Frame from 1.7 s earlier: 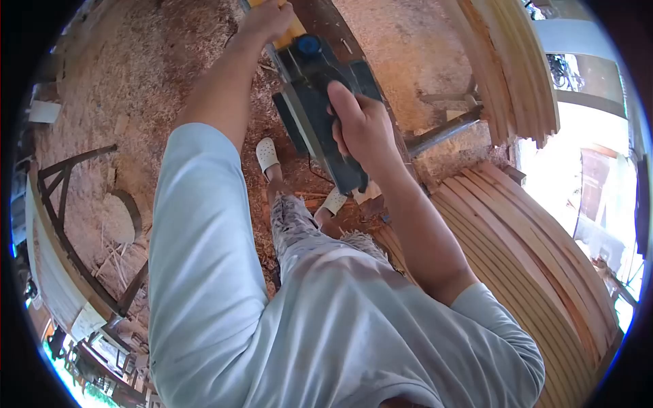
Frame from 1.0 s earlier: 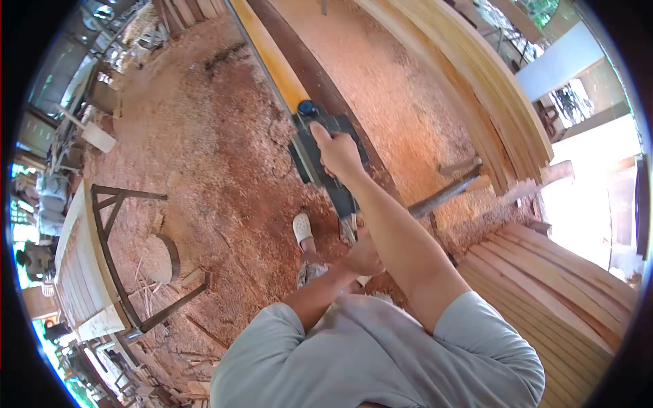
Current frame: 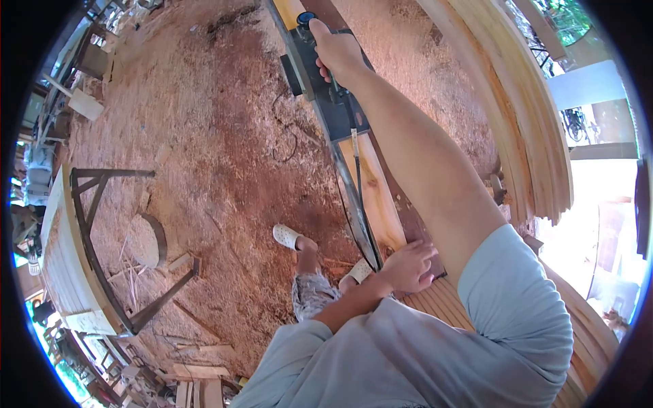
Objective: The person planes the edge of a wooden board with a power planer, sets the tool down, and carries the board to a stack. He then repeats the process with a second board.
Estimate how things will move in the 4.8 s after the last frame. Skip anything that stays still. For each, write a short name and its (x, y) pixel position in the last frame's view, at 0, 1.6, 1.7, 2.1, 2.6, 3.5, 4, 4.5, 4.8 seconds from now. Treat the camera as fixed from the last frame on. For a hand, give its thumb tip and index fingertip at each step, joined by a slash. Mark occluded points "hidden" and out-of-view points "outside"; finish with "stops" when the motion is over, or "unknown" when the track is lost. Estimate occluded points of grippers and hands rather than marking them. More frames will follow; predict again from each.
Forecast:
dark electric hand planer: (324, 76) hidden hidden hidden (293, 23) outside outside outside outside
long knotty wooden board: (359, 163) (365, 147) (365, 147) (365, 147) (365, 147) (330, 65) (316, 48) (308, 39) (308, 30)

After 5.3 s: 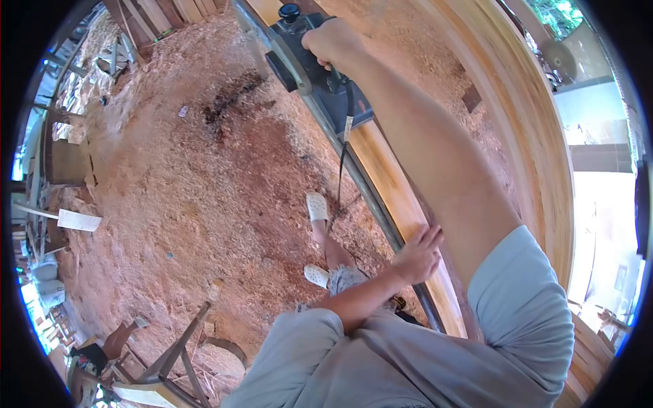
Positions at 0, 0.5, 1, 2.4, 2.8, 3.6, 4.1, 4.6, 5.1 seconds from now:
dark electric hand planer: (318, 66) (289, 22) outside outside outside outside (385, 271) (342, 401) outside
long knotty wooden board: (372, 151) (343, 115) (320, 93) (265, 4) outside outside outside (441, 291) (478, 354)
left hand: (441, 260)/(437, 247) (437, 217)/(440, 206) (376, 107)/(382, 103) (317, 31)/(322, 23) (316, 24)/(322, 18) (201, 83)/(194, 89) (255, 22)/(257, 23) (416, 243)/(413, 222) (449, 350)/(458, 338)
right hand: (311, 43)/(318, 56) (278, 9)/(290, 14) outside/(272, 1) outside outside outside (372, 285)/(381, 290) outside outside

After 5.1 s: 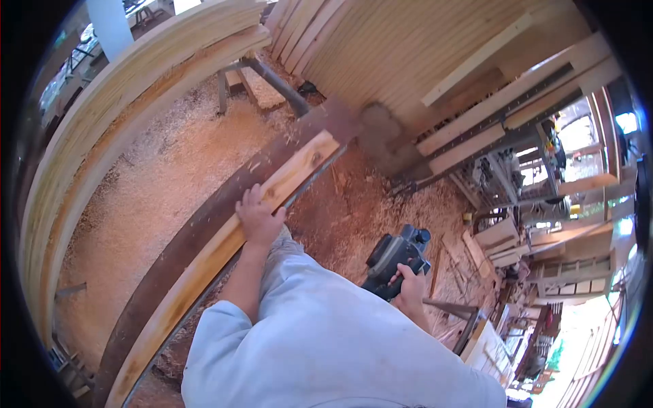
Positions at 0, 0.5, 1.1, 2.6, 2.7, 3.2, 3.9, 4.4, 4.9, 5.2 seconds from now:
dark electric hand planer: (397, 262) (359, 118) (307, 93) stops
long knotty wooden board: (219, 250) (224, 236) (215, 245) (395, 107) (389, 91) (321, 21) outside outside outside outside
left hand: (279, 209)/(262, 199) (269, 214)/(253, 202) (257, 187)/(253, 213) (350, 150)/(340, 144) (359, 114)/(344, 114) outside outside outside outside (327, 47)/(318, 55)
right hand: (402, 264)/(408, 259) (369, 111)/(369, 117) (297, 82)/(293, 83) (429, 70)/(429, 73) (417, 62)/(416, 66) (352, 49)/(350, 51) outside outside outside outside

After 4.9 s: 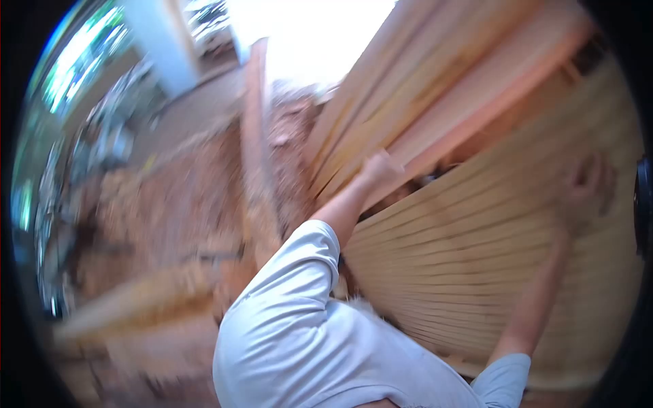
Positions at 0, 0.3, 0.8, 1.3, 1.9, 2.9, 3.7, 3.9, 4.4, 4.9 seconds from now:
dark electric hand planer: (247, 398) (247, 398) (247, 398) (247, 398) (247, 398) (247, 398) (246, 396) (247, 394) (269, 387) (328, 405)
long yellowish wooden board: hidden hidden (151, 341) (137, 352) (156, 361) outside outside outside outside outside
left hand: (402, 167)/(384, 159) (301, 331)/(293, 328) (309, 403)/(316, 402) outside outside outside outside outside outside outside
right hand: (584, 159)/(597, 155) (490, 166)/(489, 159) (204, 301)/(205, 297) (202, 319)/(208, 316) (251, 328)/(245, 318) outside outside/(235, 405) (234, 407)/(237, 401) (246, 393)/(258, 396) outside

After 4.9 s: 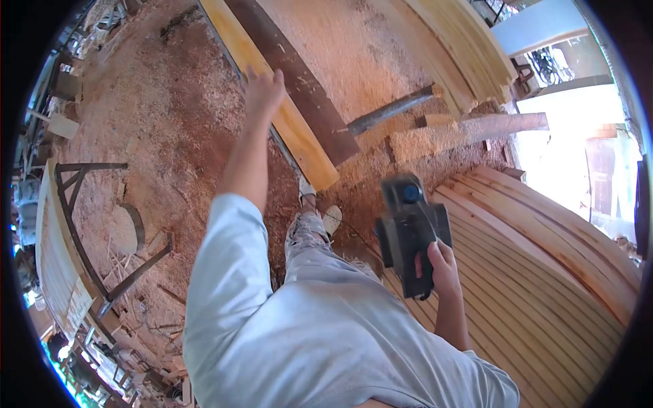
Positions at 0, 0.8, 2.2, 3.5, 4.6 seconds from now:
dark electric hand planer: (412, 233) (334, 197) (266, 103) (246, 65) (209, 12)
long yellowish wooden board: (260, 82) (258, 76) (245, 51) (223, 24) (269, 70)
left hand: (279, 71)/(262, 70) (262, 52)/(256, 56) (258, 47)/(254, 49) (350, 160)/(358, 148) (349, 174)/(347, 174)
right hand: (430, 241)/(418, 247) (342, 219)/(346, 236) (259, 82)/(273, 112) (233, 38)/(245, 58) outside

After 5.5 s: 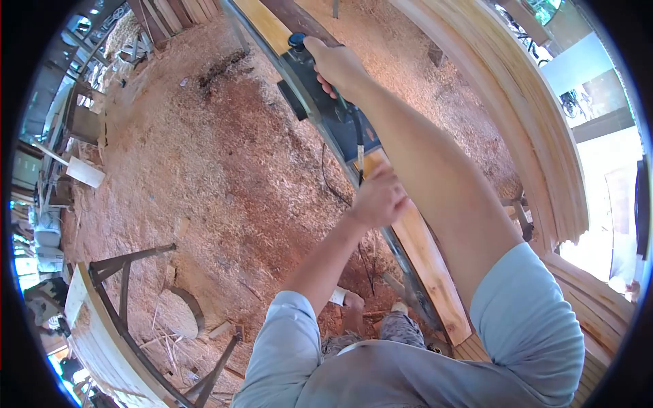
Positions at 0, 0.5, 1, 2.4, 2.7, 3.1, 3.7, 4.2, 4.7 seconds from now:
dark electric hand planer: (324, 97) (298, 61) (271, 29) (249, 8) outside outside outside outside outside
long yellowish wooden board: (380, 168) (353, 135) (333, 103) (314, 74) (304, 62) (294, 55) (261, 25) (251, 12) (246, 1)
left hand: (414, 199)/(409, 195) (413, 201)/(405, 193) (411, 211)/(405, 208) (354, 102)/(349, 96) (355, 105)/(353, 94) (353, 115)/(358, 109) (299, 17)/(304, 14) (288, 3)/(298, 2) outside
right hand: (308, 43)/(320, 73) (282, 14)/(294, 38) outside/(264, 12) outside outside outside outside outside outside

